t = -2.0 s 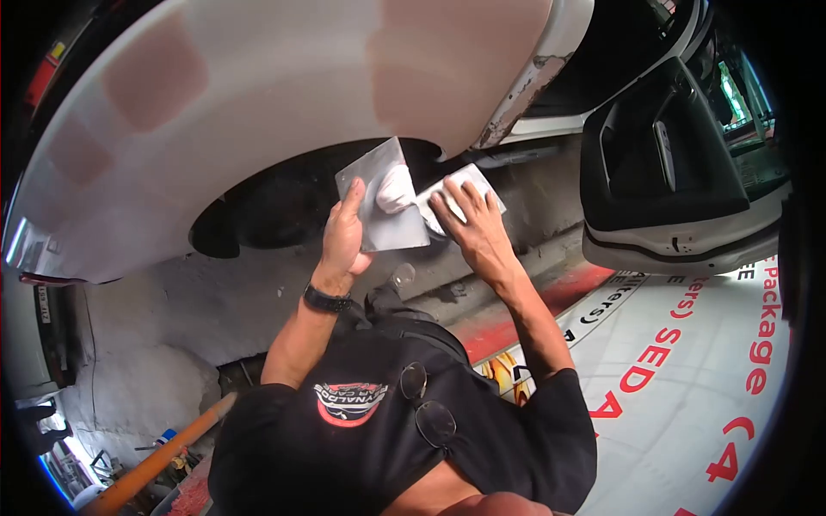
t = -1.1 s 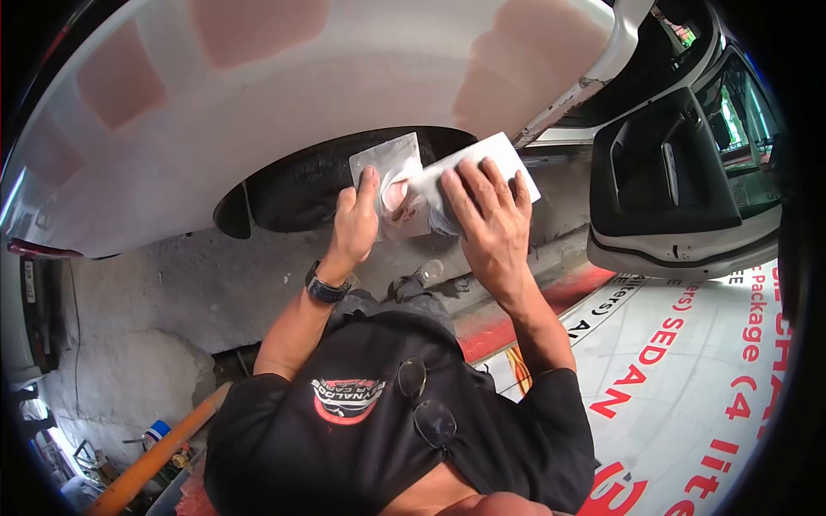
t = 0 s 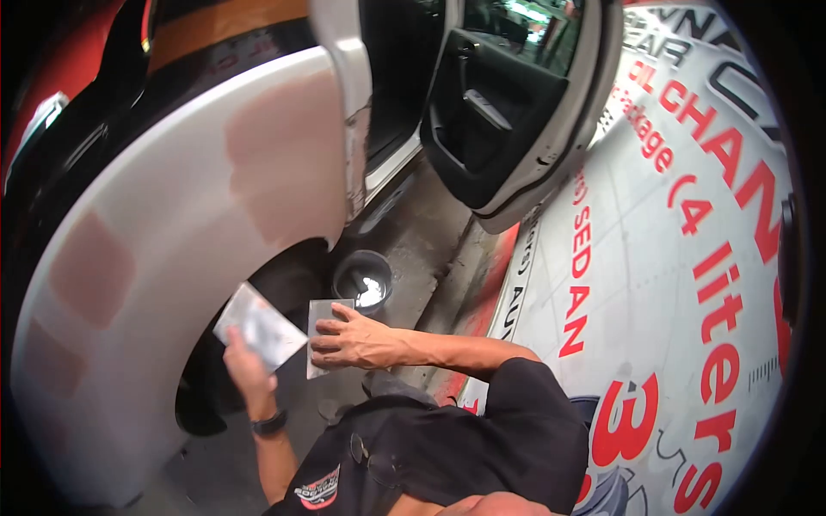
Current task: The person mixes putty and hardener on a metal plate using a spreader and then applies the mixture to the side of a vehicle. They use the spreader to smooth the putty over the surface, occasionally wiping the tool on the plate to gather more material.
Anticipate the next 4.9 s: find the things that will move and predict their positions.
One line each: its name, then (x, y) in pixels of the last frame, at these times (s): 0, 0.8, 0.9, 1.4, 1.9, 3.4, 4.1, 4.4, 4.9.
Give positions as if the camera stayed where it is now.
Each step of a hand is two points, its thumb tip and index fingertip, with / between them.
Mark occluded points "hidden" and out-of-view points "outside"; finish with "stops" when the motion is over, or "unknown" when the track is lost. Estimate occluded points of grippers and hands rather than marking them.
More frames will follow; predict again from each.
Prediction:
metal mixing plate with putty: (261, 328) (258, 328) (259, 329) (256, 340) (260, 340) (235, 347) (243, 349) (266, 350) (267, 342)
flat metal spreader: (330, 335) (314, 279) (314, 311) (297, 315) (312, 295) (314, 364) (294, 328) (315, 332) (285, 325)
left hand: (228, 326)/(253, 318) (223, 330)/(247, 311) (228, 330)/(249, 315) (232, 338)/(259, 331) (227, 340)/(243, 335) (207, 356)/(225, 334) (217, 359)/(233, 343) (238, 345)/(259, 332) (235, 340)/(267, 349)
right hand: (339, 361)/(317, 357) (323, 307)/(302, 280) (317, 336)/(293, 317) (299, 345)/(279, 330) (317, 324)/(291, 303) (307, 338)/(300, 340) (319, 336)/(287, 322) (331, 337)/(301, 326) (303, 352)/(273, 346)

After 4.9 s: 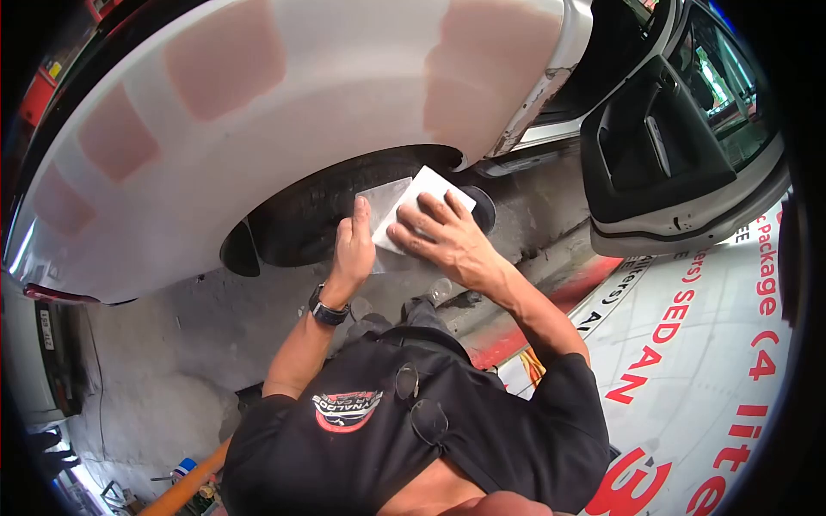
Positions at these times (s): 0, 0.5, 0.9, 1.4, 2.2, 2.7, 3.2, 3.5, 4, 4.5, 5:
metal mixing plate with putty: (386, 219) (350, 199) (382, 212) (365, 209) (369, 215) (372, 211) (389, 217) (384, 213) (391, 212) (364, 202) (370, 204)
flat metal spreader: (423, 213) (438, 249) (428, 205) (441, 196) (414, 204) (429, 199) (465, 173) (422, 228) (447, 244) (455, 190) (451, 194)
left hand: (356, 200)/(378, 226) (303, 181)/(343, 168) (352, 196)/(386, 192) (342, 200)/(367, 216) (344, 201)/(367, 232) (344, 192)/(379, 191) (364, 202)/(380, 225) (360, 198)/(377, 231) (348, 192)/(390, 187) (338, 191)/(368, 187) (342, 194)/(375, 210)
right hand: (423, 250)/(399, 227) (446, 280)/(422, 259) (431, 240)/(411, 206) (433, 226)/(420, 187) (415, 237)/(394, 208) (463, 221)/(434, 190) (472, 193)/(445, 165) (422, 262)/(396, 242) (436, 274)/(434, 242) (462, 215)/(447, 173) (440, 222)/(428, 186)

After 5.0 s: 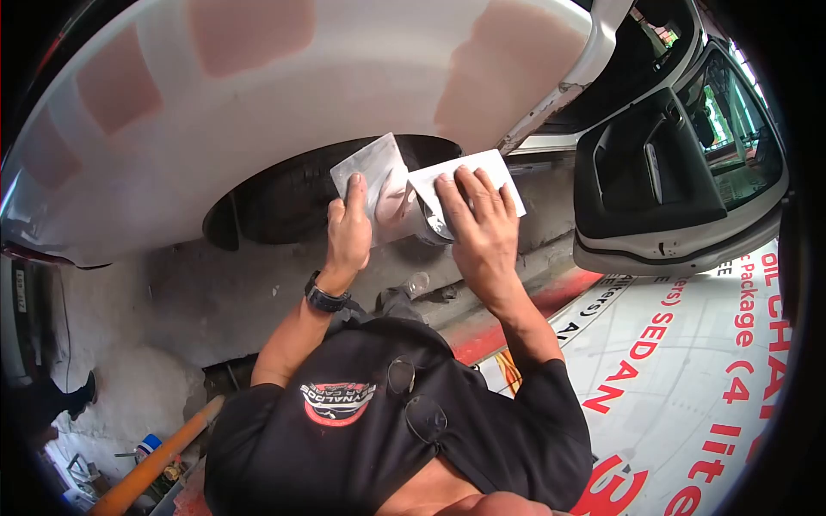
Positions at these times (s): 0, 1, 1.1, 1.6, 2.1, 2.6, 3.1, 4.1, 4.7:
metal mixing plate with putty: (378, 190) (371, 187) (381, 192) (369, 174) (394, 195) (375, 187) (386, 198) (375, 192) (392, 209)
flat metal spreader: (466, 191) (450, 213) (457, 188) (440, 232) (437, 203) (470, 196) (476, 189) (425, 234) (429, 215)
left hand: (351, 175)/(381, 197) (336, 166)/(367, 165) (356, 174)/(371, 188) (328, 146)/(358, 150) (372, 171)/(407, 170) (350, 173)/(377, 196) (369, 185)/(377, 221) (366, 173)/(368, 218) (373, 188)/(403, 187)
right hand: (450, 217)/(446, 179) (454, 233)/(433, 202) (465, 214)/(449, 178) (437, 261)/(418, 241) (439, 232)/(431, 195) (455, 228)/(451, 185) (460, 219)/(452, 177) (419, 266)/(397, 248) (430, 246)/(421, 214)

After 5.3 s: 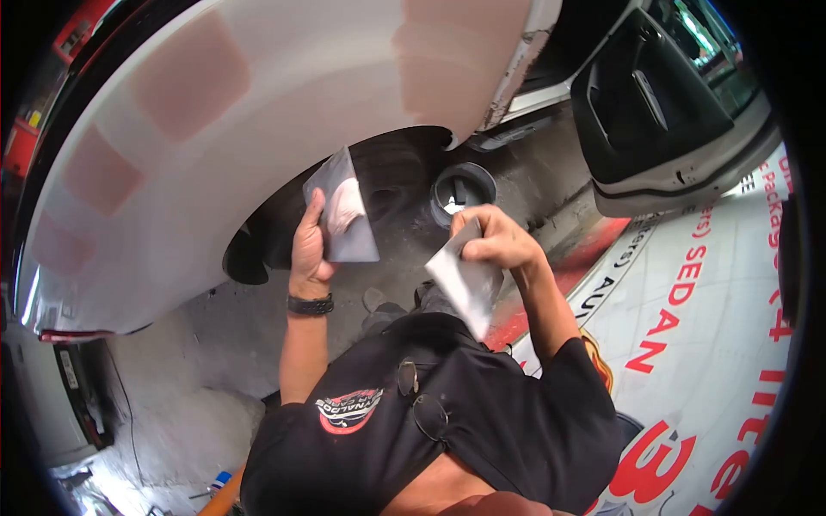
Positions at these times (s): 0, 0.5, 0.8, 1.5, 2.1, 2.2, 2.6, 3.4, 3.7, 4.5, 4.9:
metal mixing plate with putty: (342, 209) (404, 211) (366, 199) (375, 214) (384, 211) (378, 207) (350, 202) (347, 203) (364, 216) (331, 194) (366, 201)
flat metal spreader: (465, 276) (496, 263) (467, 228) (427, 195) (428, 213) (411, 230) (427, 176) (399, 197) (422, 204) (430, 236) (406, 211)
left hand: (316, 190)/(344, 184) (378, 192)/(407, 188) (333, 181)/(363, 172) (362, 201)/(375, 243) (348, 199)/(379, 189) (357, 198)/(389, 188) (325, 201)/(354, 192) (317, 195)/(350, 195) (335, 202)/(369, 200) (296, 182)/(326, 170) (340, 189)/(378, 177)
right hand: (459, 255)/(461, 246) (464, 208)/(448, 250) (470, 201)/(463, 201) (436, 227)/(396, 210) (455, 235)/(440, 204) (422, 250)/(399, 228) (440, 200)/(418, 164) (419, 211)/(371, 187) (442, 226)/(415, 202) (451, 263)/(417, 252) (417, 247)/(393, 217)

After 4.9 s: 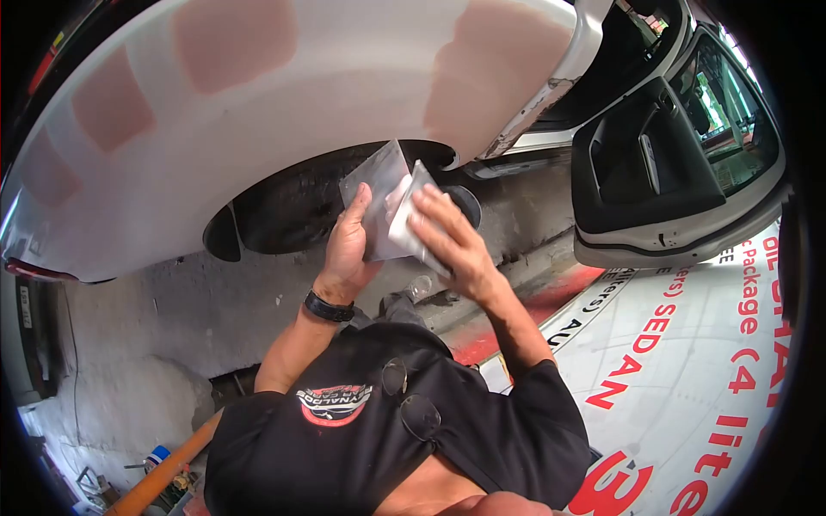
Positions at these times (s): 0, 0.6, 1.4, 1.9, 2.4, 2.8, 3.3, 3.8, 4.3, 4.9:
metal mixing plate with putty: (381, 201) (372, 199) (380, 210) (400, 217) (364, 190) (380, 212) (393, 219) (378, 194) (392, 205) (379, 182)
flat metal spreader: (421, 219) (442, 201) (431, 233) (464, 248) (437, 269) (472, 221) (491, 230) (433, 265) (436, 225) (453, 176)
left hand: (360, 183)/(397, 181) (356, 182)/(360, 222) (375, 196)/(373, 234) (371, 196)/(405, 194) (328, 178)/(354, 166) (355, 201)/(371, 200) (380, 197)/(398, 205) (360, 168)/(373, 194) (381, 194)/(413, 197) (356, 176)/(378, 206)
right hand: (421, 256)/(410, 222) (431, 233)/(415, 200) (418, 265)/(400, 240) (449, 270)/(456, 236) (455, 243)/(438, 241) (474, 237)/(480, 202) (491, 245)/(490, 215) (433, 288)/(412, 274) (437, 257)/(429, 225) (437, 208)/(431, 169)

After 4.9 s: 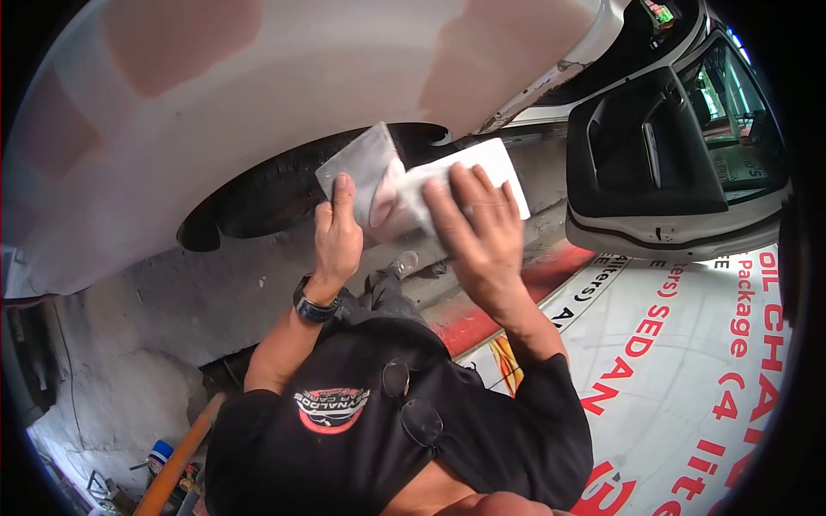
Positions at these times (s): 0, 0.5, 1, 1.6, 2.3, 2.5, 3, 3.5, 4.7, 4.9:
metal mixing plate with putty: (369, 186) (385, 181) (469, 182) (506, 152) (471, 196) (432, 193) (427, 202) (449, 200) (479, 165) (476, 153)
flat metal spreader: (462, 191) (466, 195) (554, 161) (592, 198) (508, 153) (453, 153) (440, 170) (474, 163) (528, 206) (565, 201)
left hand: (342, 182)/(368, 212) (352, 160)/(384, 159) (453, 182)/(449, 174) (490, 133)/(504, 125) (458, 178)/(472, 177) (417, 180)/(428, 172) (408, 185)/(416, 178) (432, 185)/(443, 179) (472, 146)/(470, 182) (461, 132)/(474, 127)
right hand: (440, 226)/(436, 182) (482, 216)/(456, 184) (558, 182)/(553, 154) (583, 224)/(596, 198) (530, 160)/(498, 154) (533, 145)/(523, 98) (551, 17)/outside (541, 170)/(499, 147) (527, 235)/(518, 216) (561, 223)/(562, 206)

